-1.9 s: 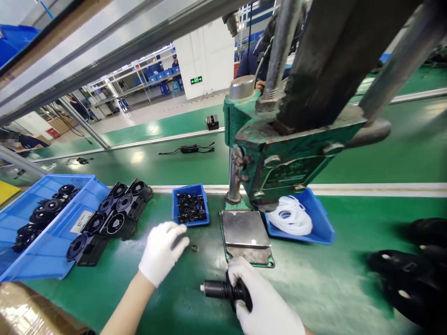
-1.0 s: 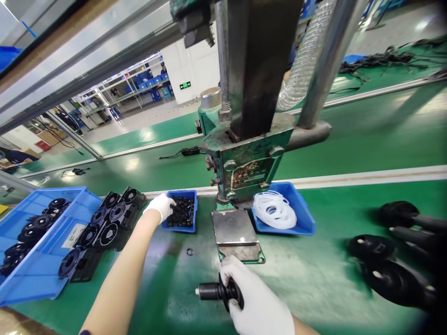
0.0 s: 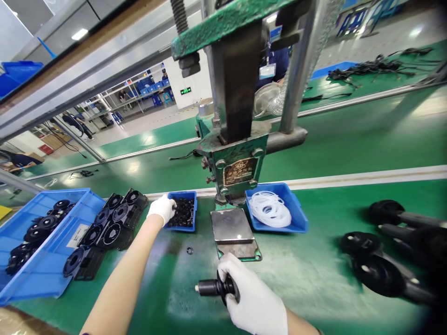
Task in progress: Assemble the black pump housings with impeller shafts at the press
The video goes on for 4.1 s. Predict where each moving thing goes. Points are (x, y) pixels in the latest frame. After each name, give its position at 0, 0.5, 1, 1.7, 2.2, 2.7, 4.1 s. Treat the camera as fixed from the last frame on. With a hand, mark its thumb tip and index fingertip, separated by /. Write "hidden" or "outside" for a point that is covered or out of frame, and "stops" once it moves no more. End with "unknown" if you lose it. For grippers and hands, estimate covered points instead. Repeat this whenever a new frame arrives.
small black bushing: hidden (161, 206) (180, 249) (180, 250) hidden hidden hidden
left hand: (175, 210)/(173, 206) (165, 213)/(165, 209) (180, 255)/(183, 248) (182, 253)/(185, 248) (190, 250)/(193, 246) (194, 252)/(189, 252) (185, 259)/(188, 270)
right hand: (239, 300)/(226, 284) (238, 300)/(226, 283) (236, 297)/(224, 283) (237, 298)/(225, 283) (237, 300)/(225, 284) (237, 301)/(225, 285) (225, 286)/(231, 271)

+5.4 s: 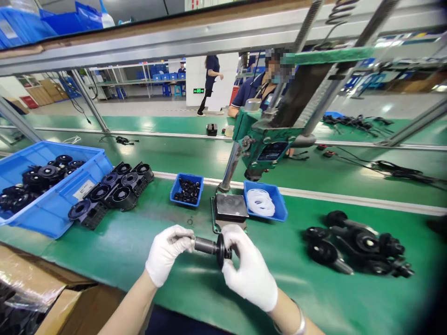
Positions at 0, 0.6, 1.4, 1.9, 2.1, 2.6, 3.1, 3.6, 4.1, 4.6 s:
black impeller shaft: (213, 248) (216, 246) (218, 245) (220, 243) (220, 243) (220, 246) (225, 242) (253, 250) (282, 260) (260, 277)
small black bushing: (191, 243) (197, 237) (199, 235) (201, 233) (200, 233) (201, 235) (206, 232) (233, 239) (263, 245) (235, 263)
black pump housing: (124, 198) (124, 198) (124, 198) (124, 198) (124, 198) (124, 198) (124, 198) (164, 235) (192, 250) (198, 253)
left hand: (191, 239)/(190, 237) (191, 227)/(197, 229) (196, 227)/(201, 228) (202, 236)/(197, 217) (203, 239)/(198, 216) (197, 239)/(194, 219) (147, 205)/(140, 198) (166, 236)/(164, 230) (202, 252)/(198, 252) (189, 231)/(195, 229)
right hand: (228, 263)/(228, 252) (229, 257)/(234, 249) (233, 264)/(233, 259) (231, 254)/(238, 247) (230, 255)/(237, 246) (230, 254)/(237, 247) (232, 248)/(239, 242) (269, 262)/(269, 253) (304, 276)/(298, 262) (271, 287)/(285, 281)

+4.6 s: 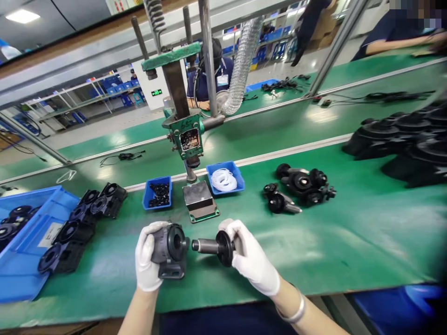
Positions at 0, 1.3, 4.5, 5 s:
black impeller shaft: (215, 248) (198, 237) (219, 240) (216, 233)
black pump housing: (170, 249) (197, 243) (219, 248) (216, 238)
left hand: (152, 234)/(159, 230) (187, 221)/(194, 222) (222, 283)/(197, 221) (223, 256)/(201, 209)
right hand: (224, 251)/(234, 242) (197, 250)/(190, 231) (223, 252)/(224, 217) (235, 232)/(229, 215)

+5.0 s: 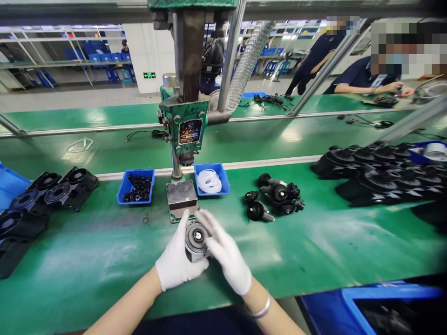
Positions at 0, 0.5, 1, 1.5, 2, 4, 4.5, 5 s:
white gasket ring: hidden hidden (214, 174) (197, 230) (198, 236) hidden hidden (198, 233)
black pump cover with spout: hidden hidden hidden hidden hidden hidden outside (373, 305)
left hand: (201, 261)/(185, 210) (198, 262)/(187, 212) (197, 267)/(184, 214) (186, 240)/(182, 214) (183, 243)/(187, 245) unknown
right hand: (219, 240)/(214, 220) (247, 220)/(231, 233) (214, 172)/(215, 174) (205, 225)/(204, 227) (200, 266)/(206, 245) outside outside (396, 325)/(394, 309)

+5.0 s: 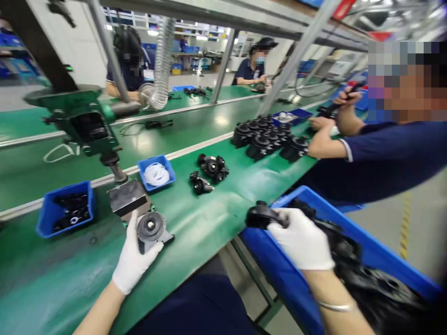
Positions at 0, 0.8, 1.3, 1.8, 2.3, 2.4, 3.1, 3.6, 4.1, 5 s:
black pump housing: (152, 232) (148, 236) (147, 235) (141, 243) (141, 244) (140, 245) (138, 245) (140, 243) (117, 192) (121, 185)
black pump cover with spout: (264, 217) (183, 225) (164, 212) (144, 227) (144, 227) (143, 227) (142, 228) (144, 229) (116, 179) (120, 174)
press lever with red knob: (106, 42) (106, 42) (106, 42) hidden hidden hidden hidden hidden outside (131, 29)
left hand: (158, 239)/(135, 212) (153, 256)/(129, 216) (155, 256)/(138, 215) (155, 255)/(141, 214) (156, 256)/(137, 212) (156, 256)/(136, 212) (156, 252)/(133, 212) (152, 248)/(138, 216) (126, 200)/(110, 170) (131, 194)/(113, 168)
right hand: (273, 222)/(272, 214) (192, 226)/(185, 207) (160, 208)/(156, 202) (141, 226)/(138, 213) (141, 228)/(139, 212) (141, 228)/(138, 213) (140, 228)/(138, 213) (143, 230)/(134, 202) unknown

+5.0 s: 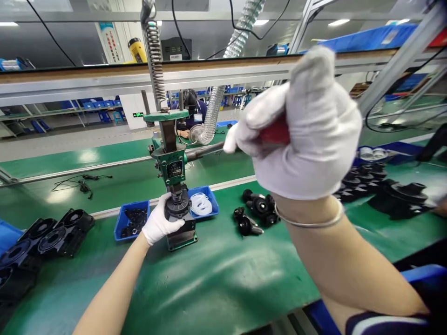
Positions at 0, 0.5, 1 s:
press lever with red knob: (234, 144) (229, 170) (230, 155)
left hand: (184, 221)/(173, 195) (184, 222)/(173, 194) (183, 231)/(174, 199)
right hand: (317, 117)/(265, 164) (338, 179)/(279, 202) (318, 162)/(278, 151)

